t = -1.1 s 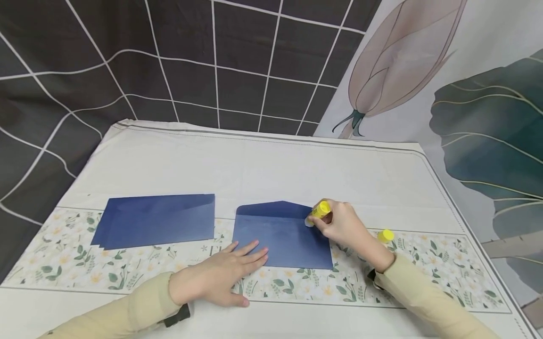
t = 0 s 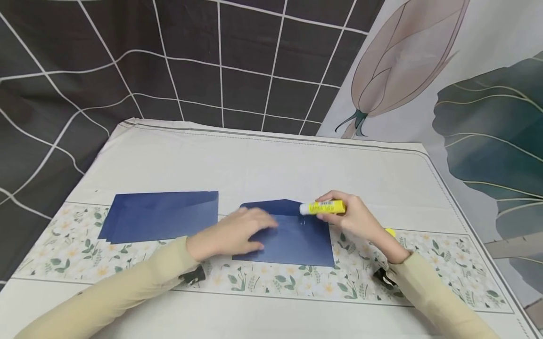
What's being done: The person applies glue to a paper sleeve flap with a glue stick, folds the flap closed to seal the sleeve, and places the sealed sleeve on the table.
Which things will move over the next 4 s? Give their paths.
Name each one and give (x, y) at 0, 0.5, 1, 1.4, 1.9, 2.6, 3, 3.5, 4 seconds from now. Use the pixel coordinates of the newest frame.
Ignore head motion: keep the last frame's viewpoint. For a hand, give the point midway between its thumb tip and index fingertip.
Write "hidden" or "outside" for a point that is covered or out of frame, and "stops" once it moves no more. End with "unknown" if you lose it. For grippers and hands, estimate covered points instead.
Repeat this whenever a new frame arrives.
yellow glue stick: (323, 207) (312, 191) (309, 188) (304, 194) (301, 203) (299, 207) (298, 209) (299, 211) (303, 211)
left hand: (275, 237) (274, 219) (274, 221) (274, 224) (276, 234) (286, 243) (290, 248) (290, 249) (276, 247)
right hand: (321, 211) (311, 191) (308, 189) (304, 195) (300, 206) (297, 209) (296, 211) (297, 212) (302, 213)

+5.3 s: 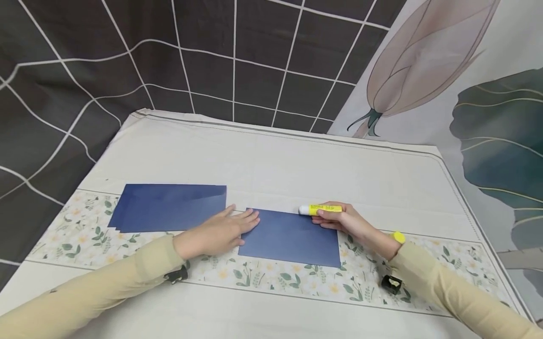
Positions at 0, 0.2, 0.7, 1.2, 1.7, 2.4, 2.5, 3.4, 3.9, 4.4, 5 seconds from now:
blue paper envelope: (290, 238) (290, 238) (290, 238) (292, 237) (289, 232) (232, 214) (221, 213) (179, 207) stops
yellow glue stick: (321, 210) (322, 210) (323, 211) (334, 206) (348, 200) (360, 214) (357, 221) (357, 228) (354, 228) (344, 216) (326, 197)
left hand: (255, 233) (254, 233) (264, 225) (268, 228) (265, 217) (199, 192) (187, 190) (149, 190) (191, 186) (263, 194) (318, 195)
right hand: (319, 211) (320, 212) (321, 213) (331, 207) (347, 201) (358, 218) (357, 223) (357, 229) (354, 230) (347, 219) (331, 201)

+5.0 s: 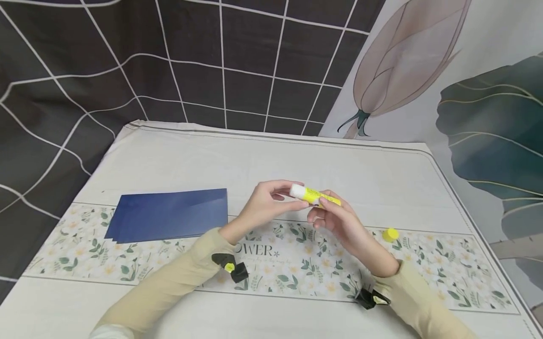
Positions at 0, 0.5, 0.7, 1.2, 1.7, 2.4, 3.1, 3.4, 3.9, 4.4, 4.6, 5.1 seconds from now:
yellow glue stick: (316, 197) (309, 197) (306, 195) (307, 197) (307, 197) (304, 200) (303, 207) (305, 208) (300, 212) stops
left hand: (308, 196) (312, 196) (310, 195) (312, 197) (311, 194) (308, 201) (306, 207) (306, 209) (306, 207) (307, 212) stops
right hand: (320, 201) (322, 198) (323, 200) (330, 200) (325, 207) (328, 212) (328, 213) (331, 217) (328, 234) (321, 222) (322, 226) (325, 221)

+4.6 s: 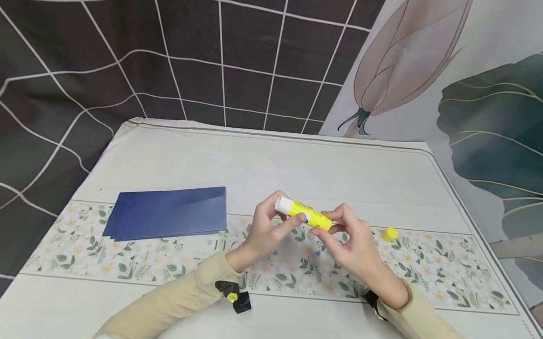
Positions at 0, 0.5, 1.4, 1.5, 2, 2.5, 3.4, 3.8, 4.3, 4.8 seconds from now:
yellow glue stick: (304, 213) (302, 212) (277, 216) (276, 217) (286, 221) (289, 226) (290, 233) (292, 240) (293, 244) (296, 236)
yellow glue stick cap: (390, 234) (390, 234) (388, 235) (389, 235) (329, 218) (318, 217) (316, 230) (317, 236) (312, 242) (315, 234)
left hand: (305, 214) (309, 214) (289, 219) (288, 220) (298, 223) (303, 227) (305, 234) (307, 242) (307, 246) (311, 240)
right hand: (321, 225) (324, 221) (388, 236) (388, 235) (335, 224) (322, 221) (320, 233) (317, 238) (314, 246) (317, 238)

